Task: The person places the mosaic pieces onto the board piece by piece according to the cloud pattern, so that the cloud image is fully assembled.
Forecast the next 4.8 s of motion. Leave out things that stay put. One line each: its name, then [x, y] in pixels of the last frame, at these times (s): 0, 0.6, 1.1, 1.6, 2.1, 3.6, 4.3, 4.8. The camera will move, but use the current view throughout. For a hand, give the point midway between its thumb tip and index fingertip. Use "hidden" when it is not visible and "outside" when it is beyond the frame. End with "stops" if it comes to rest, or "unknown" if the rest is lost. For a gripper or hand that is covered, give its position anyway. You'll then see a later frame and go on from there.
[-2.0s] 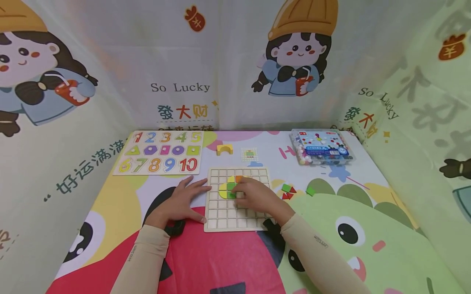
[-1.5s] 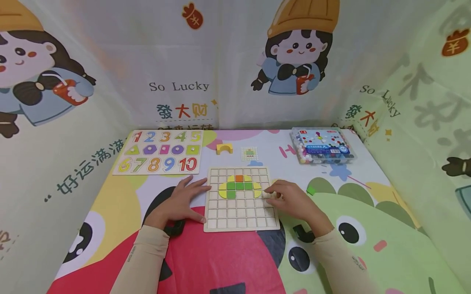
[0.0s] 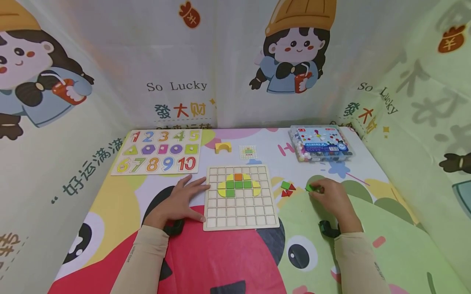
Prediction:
green square mosaic tile: [309, 188] [303, 187] [274, 187] [247, 193] [242, 193] stops
right hand: [312, 193] [306, 189] [274, 189] [246, 195] [241, 196] [238, 198] [268, 190] [288, 185]

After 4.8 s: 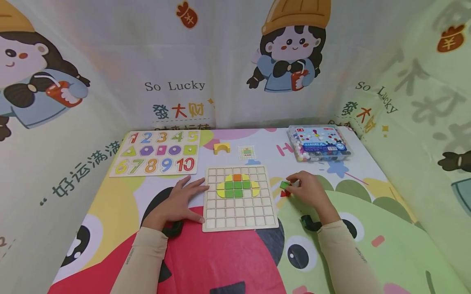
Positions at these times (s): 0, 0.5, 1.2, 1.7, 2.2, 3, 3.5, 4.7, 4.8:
green square mosaic tile: [284, 185] [284, 186] [285, 186] [282, 183] [260, 190] [247, 193] stops
right hand: [287, 186] [286, 188] [287, 189] [284, 187] [261, 193] [247, 197] [247, 196] [258, 194] [264, 194]

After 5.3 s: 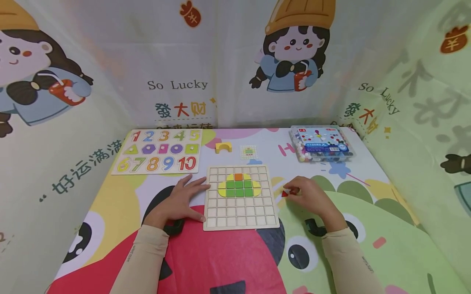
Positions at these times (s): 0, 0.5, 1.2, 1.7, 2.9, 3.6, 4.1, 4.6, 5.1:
red triangle mosaic tile: [284, 194] [284, 194] [283, 195] [268, 198] [232, 203] stops
right hand: [287, 195] [284, 196] [284, 199] [269, 201] [231, 208] [229, 208] [243, 206] [278, 198] [295, 197]

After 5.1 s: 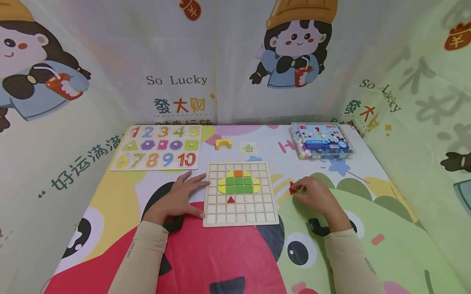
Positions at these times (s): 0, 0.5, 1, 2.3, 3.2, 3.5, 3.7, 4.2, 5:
red triangle mosaic tile: [292, 191] [291, 192] [290, 192] [287, 195] [276, 195] [262, 194] [250, 196] [239, 199] [239, 200]
right hand: [294, 195] [291, 195] [292, 196] [289, 199] [278, 195] [262, 195] [249, 196] [238, 200] [237, 202]

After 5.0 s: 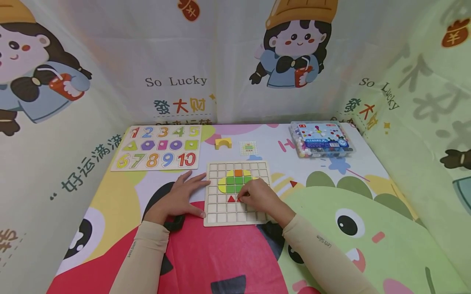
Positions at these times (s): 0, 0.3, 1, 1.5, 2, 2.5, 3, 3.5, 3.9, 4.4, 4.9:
red triangle mosaic tile: [294, 184] [294, 184] [294, 183] [294, 183] [293, 184] [294, 185] [291, 188] [266, 195] [250, 198] stops
right hand: [238, 202] [242, 201] [281, 194] [296, 183] [294, 185] [294, 189] [292, 188] [268, 196] [249, 199] stops

